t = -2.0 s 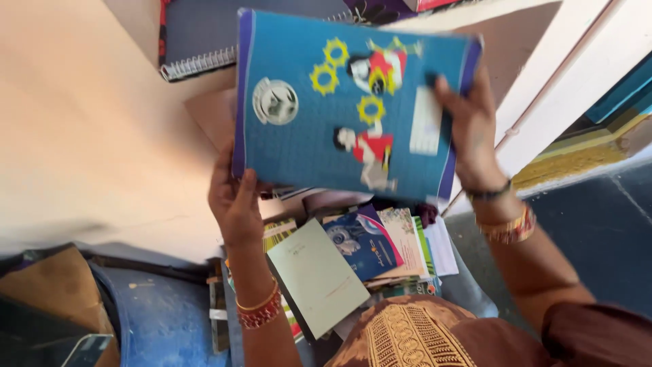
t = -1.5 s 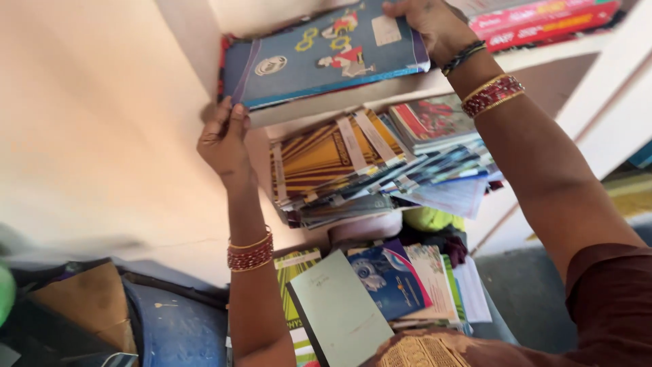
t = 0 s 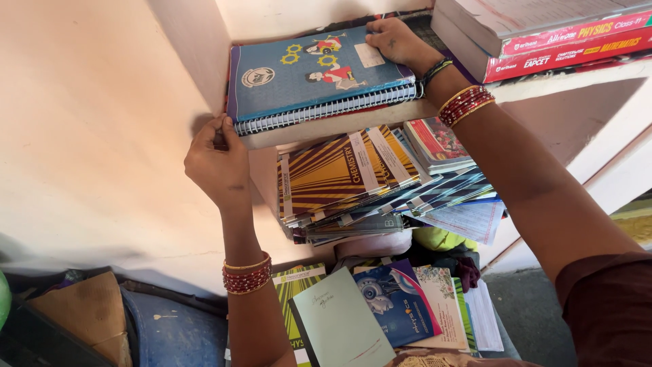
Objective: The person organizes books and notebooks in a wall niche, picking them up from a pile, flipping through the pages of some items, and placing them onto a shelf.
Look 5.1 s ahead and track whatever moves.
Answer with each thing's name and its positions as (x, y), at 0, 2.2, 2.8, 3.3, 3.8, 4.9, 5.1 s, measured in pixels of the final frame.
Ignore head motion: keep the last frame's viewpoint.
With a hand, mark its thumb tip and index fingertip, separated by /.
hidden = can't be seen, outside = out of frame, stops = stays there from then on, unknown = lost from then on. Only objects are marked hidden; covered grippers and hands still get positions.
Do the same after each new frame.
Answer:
pale green book with black spine: (341, 321) (341, 321) (349, 313) (355, 307) (404, 301) (536, 312) (531, 313)
left hand: (226, 119)/(224, 116) (345, 312)/(324, 304) (334, 325)/(315, 325) (334, 318)/(325, 305) (373, 298)/(371, 287) (444, 300)/(448, 301) (441, 303)/(446, 302)
right hand: (368, 38)/(367, 27) (398, 201)/(394, 198) (385, 314)/(388, 302) (383, 299)/(383, 293) (440, 289)/(423, 269) (569, 286)/(528, 272) (561, 293)/(526, 276)

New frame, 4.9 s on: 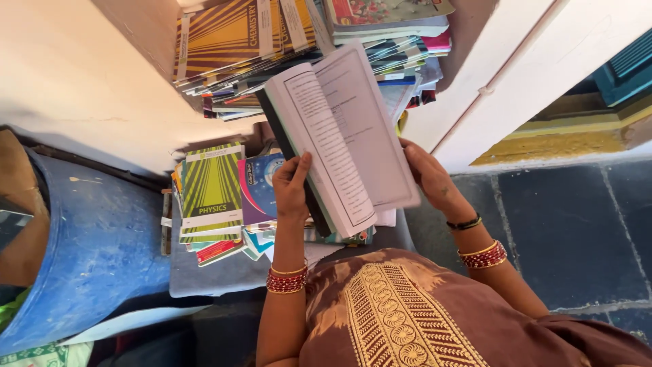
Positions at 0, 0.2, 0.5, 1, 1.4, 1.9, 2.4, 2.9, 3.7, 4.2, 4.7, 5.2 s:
pale green book with black spine: (338, 141) (336, 144) (327, 148) (297, 148) (273, 148) (264, 149) (261, 146) (255, 152) (260, 152) (270, 145) (281, 142) (275, 137)
left hand: (306, 158)/(313, 161) (303, 161)/(311, 162) (292, 164)/(302, 165) (256, 164)/(266, 164) (230, 163)/(241, 164) (218, 163)/(230, 159) (215, 166)/(225, 163) (216, 169)/(221, 163) (217, 161)/(225, 156) (235, 157)/(234, 147) (215, 140)/(216, 123) (196, 139)/(199, 121)
right hand: (411, 147)/(391, 141) (407, 156)/(391, 147) (402, 161)/(385, 152) (373, 169)/(358, 160) (340, 187)/(337, 164) (331, 192)/(330, 165) (326, 195)/(325, 167) (324, 197)/(322, 171) (322, 208)/(322, 184) (340, 202)/(329, 197) (346, 190)/(351, 172) (358, 130)/(369, 105)

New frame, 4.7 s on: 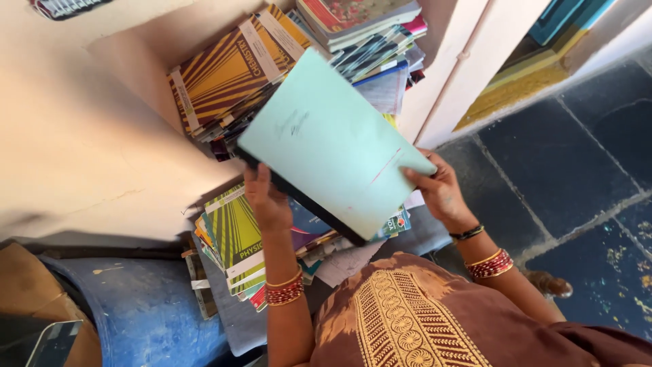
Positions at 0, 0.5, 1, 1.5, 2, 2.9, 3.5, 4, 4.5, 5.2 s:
pale green book with black spine: (335, 146) (339, 140) outside outside outside outside outside outside outside outside
left hand: (267, 167)/(258, 151) (252, 170)/(247, 153) (125, 71)/(104, 45) (39, 30)/(43, 41) (54, 11)/(32, 4) (51, 6)/(41, 9) outside outside outside (202, 46)/(129, 1)
right hand: (408, 171)/(405, 153) (415, 107)/(413, 82) outside outside outside outside outside outside outside (253, 33)/outside

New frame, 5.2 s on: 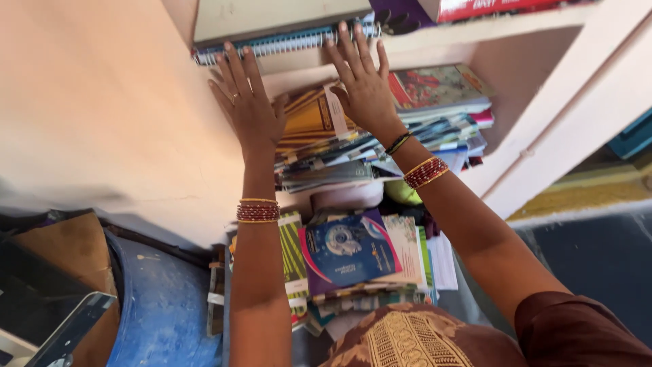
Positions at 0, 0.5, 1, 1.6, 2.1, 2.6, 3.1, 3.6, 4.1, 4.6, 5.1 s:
blue and pink physics notebook with robot head: (348, 252) (348, 252) (347, 232) (349, 237) (389, 220) (419, 204) (442, 215) (431, 224) (473, 211) (461, 199) (432, 216)
left hand: (288, 92)/(249, 53) (333, 223)/(312, 196) (339, 261)/(316, 240) (317, 238)/(314, 225) (309, 198)/(327, 191) (370, 214)/(372, 207) (393, 211)/(400, 207) (400, 210)/(432, 206) (377, 209)/(439, 206) (419, 212)/(412, 204) (365, 191)/(371, 183)
right hand: (331, 90)/(332, 46) (355, 209)/(356, 178) (371, 251)/(383, 230) (376, 244)/(394, 218) (430, 216)/(426, 209) (476, 211)/(455, 214) (485, 228)/(462, 227) (465, 241)/(453, 231) (514, 231)/(494, 215) (512, 229)/(497, 213) (508, 223)/(495, 208)

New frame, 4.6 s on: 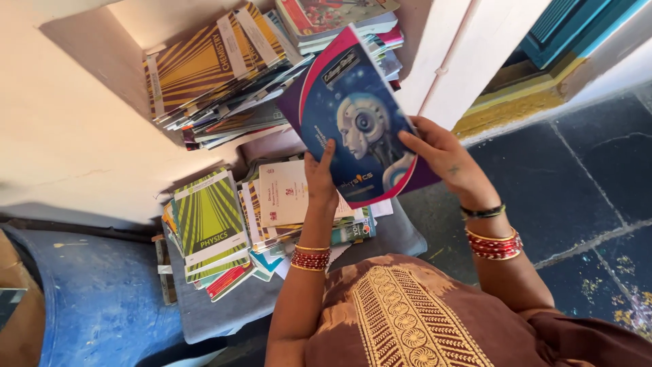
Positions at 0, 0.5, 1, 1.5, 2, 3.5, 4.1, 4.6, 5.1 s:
blue and pink physics notebook with robot head: (357, 118) (331, 139) (267, 107) (192, 20) outside outside outside outside outside
left hand: (331, 143)/(326, 138) (265, 129)/(272, 121) (202, 145)/(206, 130) (113, 111)/(86, 86) outside outside (11, 2)/outside (20, 7)/outside (235, 118)/(207, 99)
right hand: (404, 137)/(394, 126) (407, 135)/(397, 124) (330, 166)/(334, 143) (301, 67)/(309, 27) unknown

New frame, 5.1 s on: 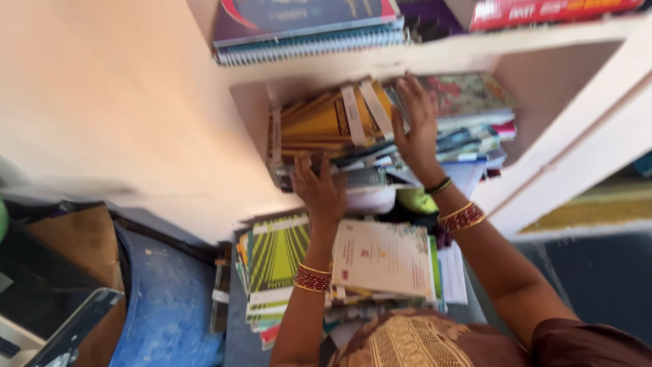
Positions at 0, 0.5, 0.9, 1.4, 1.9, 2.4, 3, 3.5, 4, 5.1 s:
cream floral invitation card: (381, 258) (381, 258) (376, 246) (374, 251) (417, 197) (545, 47) outside outside outside outside
left hand: (343, 177)/(323, 155) (361, 259)/(341, 238) (356, 272)/(335, 249) (337, 257)/(331, 248) (341, 220)/(336, 204) (401, 75)/(395, 54) outside outside outside outside
right hand: (392, 109)/(399, 81) (391, 250)/(391, 238) (381, 281)/(386, 257) (389, 277)/(395, 255) (471, 232)/(499, 203) (620, 102)/(605, 76) outside outside outside outside

